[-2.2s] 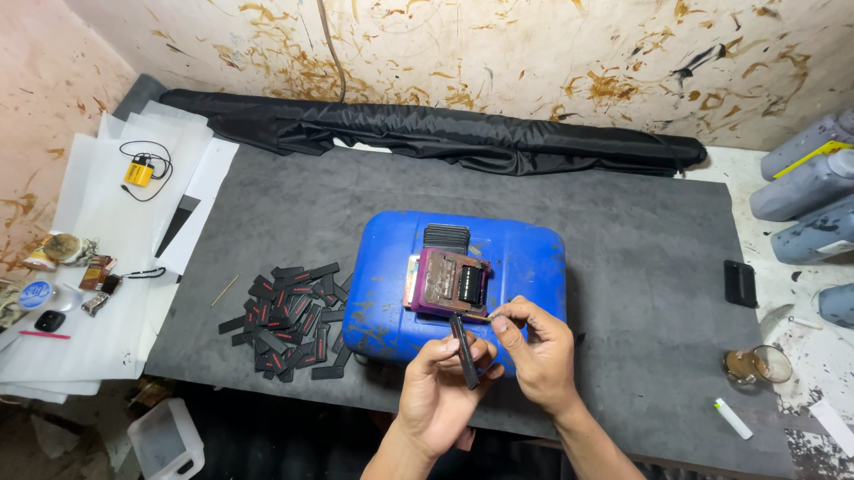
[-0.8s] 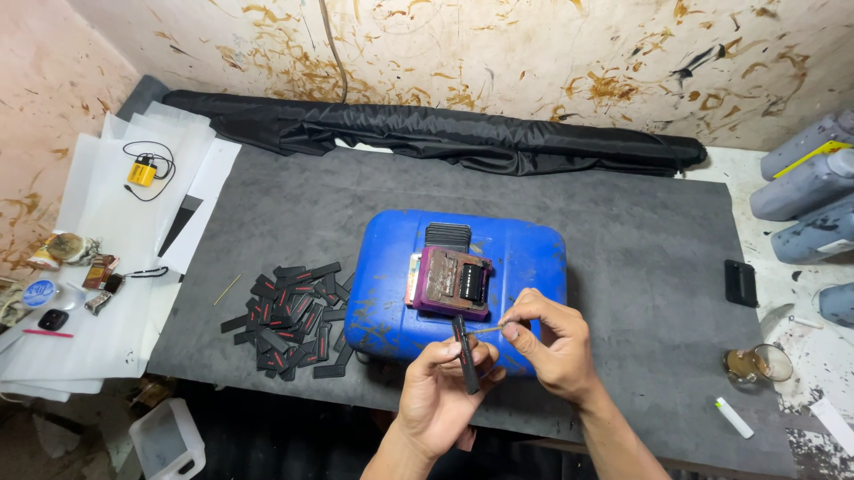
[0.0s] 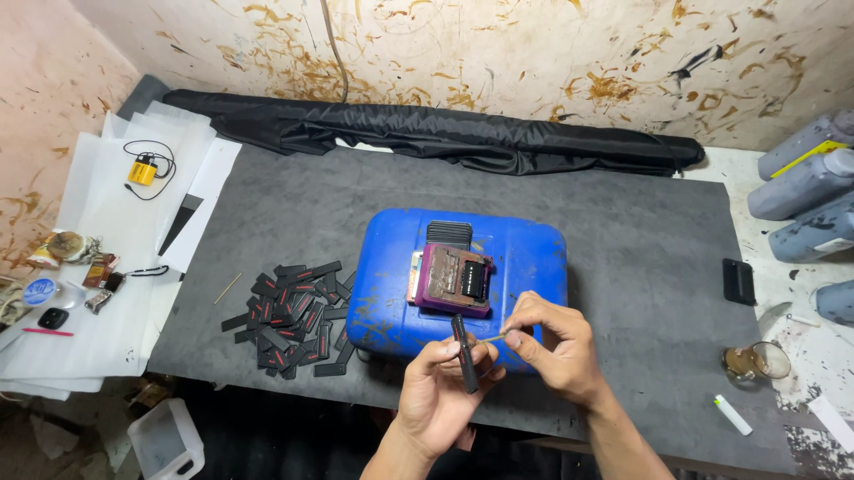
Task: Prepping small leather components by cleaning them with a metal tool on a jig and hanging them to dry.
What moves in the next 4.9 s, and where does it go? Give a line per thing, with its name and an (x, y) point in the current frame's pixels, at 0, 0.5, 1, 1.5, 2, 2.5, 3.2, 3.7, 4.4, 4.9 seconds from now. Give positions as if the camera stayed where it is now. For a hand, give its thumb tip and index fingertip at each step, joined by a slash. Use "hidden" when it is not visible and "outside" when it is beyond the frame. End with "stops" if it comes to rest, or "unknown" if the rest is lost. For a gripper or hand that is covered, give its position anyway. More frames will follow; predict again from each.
black leather tag with red lettering: (464, 352) (461, 352) (454, 341) (442, 327) (451, 327) (449, 328) (449, 329) (471, 330) (495, 346) (517, 336)
thin metal tool: (491, 339) (494, 357) (532, 364) (530, 306) (527, 300) (500, 267) (500, 281) stops
left hand: (458, 346)/(461, 353) (455, 346)/(462, 349) (448, 336)/(458, 338) (437, 324)/(439, 326) (448, 329)/(444, 330) (447, 327)/(446, 317) (446, 327)/(442, 322) (468, 333)/(463, 323) (499, 358)/(495, 349) (505, 361)/(501, 328)
right hand: (507, 335)/(506, 336) (513, 350)/(511, 350) (549, 356)/(539, 357) (551, 320)/(548, 313) (538, 305)/(538, 304) (509, 273)/(512, 277) (505, 282)/(513, 274) (482, 342)/(486, 332) (493, 346)/(497, 343) (517, 340)/(516, 345)

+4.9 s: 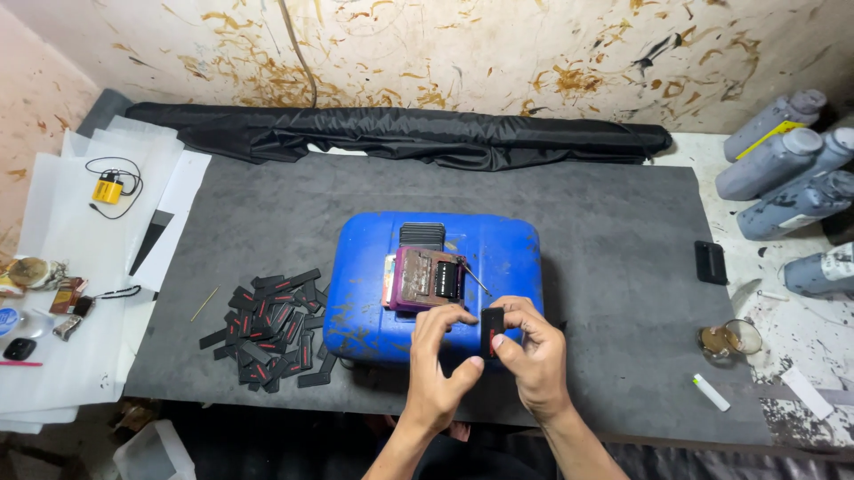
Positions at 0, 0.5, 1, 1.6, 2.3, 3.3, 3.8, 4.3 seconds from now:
black leather tag with red lettering: (492, 332) (588, 363) outside outside hidden hidden hidden hidden
left hand: (480, 358)/(476, 325) (488, 343)/(493, 334) outside outside unknown
right hand: (492, 336)/(493, 341) (590, 368)/(582, 358) outside outside unknown

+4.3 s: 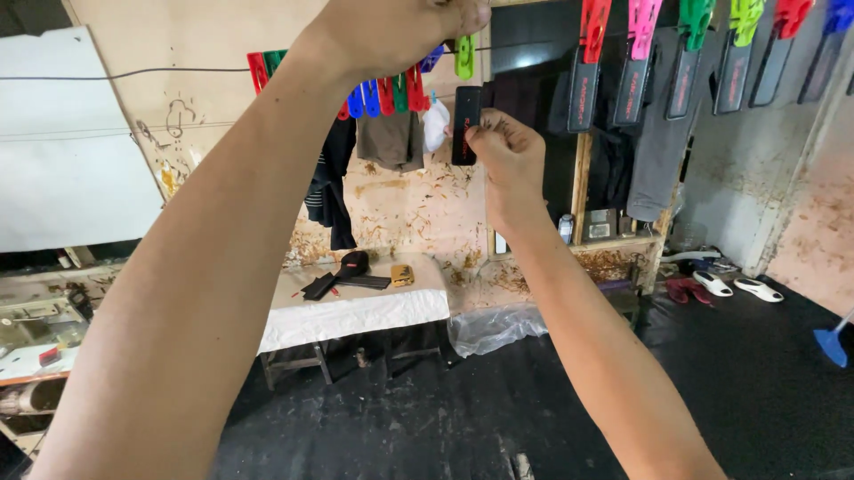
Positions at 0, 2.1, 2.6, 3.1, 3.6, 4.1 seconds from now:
black leather tag with red lettering: (466, 125) (517, 99) stops
lime green clothespin: (464, 53) hidden (517, 41) (525, 31) stops
right hand: (468, 131)/(465, 138) (482, 334)/(468, 336) (476, 334)/(464, 337) (475, 335)/(462, 336) (439, 346)/(425, 347) (432, 324)/(418, 325)

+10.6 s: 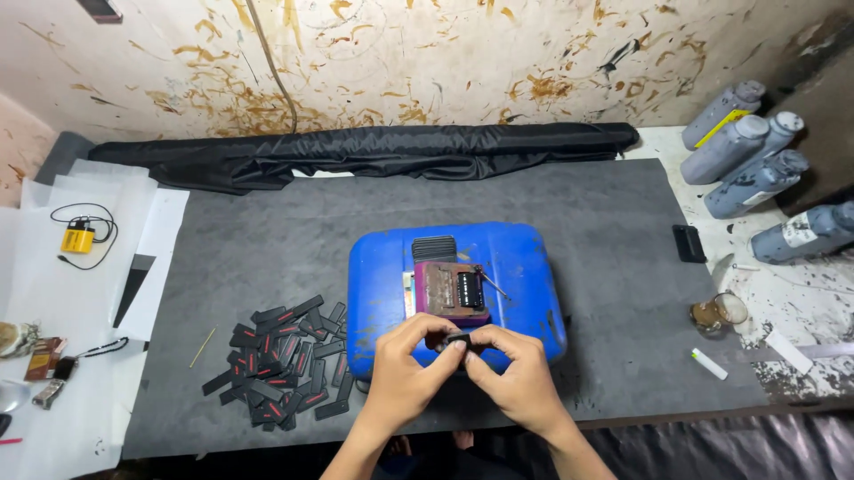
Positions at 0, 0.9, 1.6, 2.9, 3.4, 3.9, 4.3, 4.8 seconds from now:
black leather tag with red lettering: (458, 340) (475, 284) (490, 282) (494, 287) (498, 282) (516, 323) (520, 318) (486, 277)
left hand: (457, 346)/(455, 335) (388, 336)/(387, 326) (389, 332)/(384, 320) (400, 328)/(397, 315) (407, 324)/(405, 309) (502, 326)/(497, 315) (503, 333)/(499, 325) (417, 332)/(420, 320)
right hand: (467, 349)/(467, 349) (476, 287)/(478, 282) (488, 285)/(491, 280) (504, 284)/(516, 289) (507, 283)/(523, 286) (515, 328)/(523, 321) (517, 324)/(521, 320) (486, 282)/(491, 281)

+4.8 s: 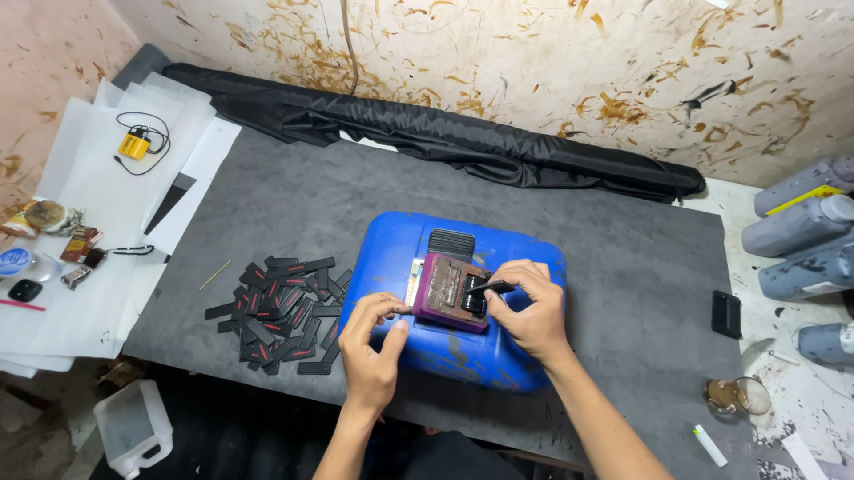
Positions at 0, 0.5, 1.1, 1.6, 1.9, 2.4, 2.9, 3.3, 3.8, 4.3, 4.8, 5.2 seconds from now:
black leather tag with red lettering: (488, 287) (482, 286) (490, 287) (480, 284) (482, 288) (500, 299) (505, 296) (529, 328) (484, 350) (483, 365) (478, 369) (468, 368)
left hand: (401, 322)/(408, 311) (378, 332)/(385, 322) (380, 334)/(386, 322) (378, 337)/(384, 325) (379, 338)/(385, 326) (384, 336)/(391, 324) (398, 333)/(403, 320) (480, 358)/(476, 320) (485, 362)/(479, 334) (461, 370)/(458, 358) (467, 382)/(466, 368) (466, 380)/(467, 356)
right hand: (488, 292)/(493, 292) (479, 290)/(485, 288) (483, 292)/(489, 288) (480, 290)/(485, 284) (484, 294)/(489, 289) (503, 302)/(512, 302) (505, 305)/(508, 301) (528, 329)/(526, 334) (481, 355)/(486, 346) (481, 368)/(486, 364) (476, 375)/(480, 370) (471, 376)/(480, 372)

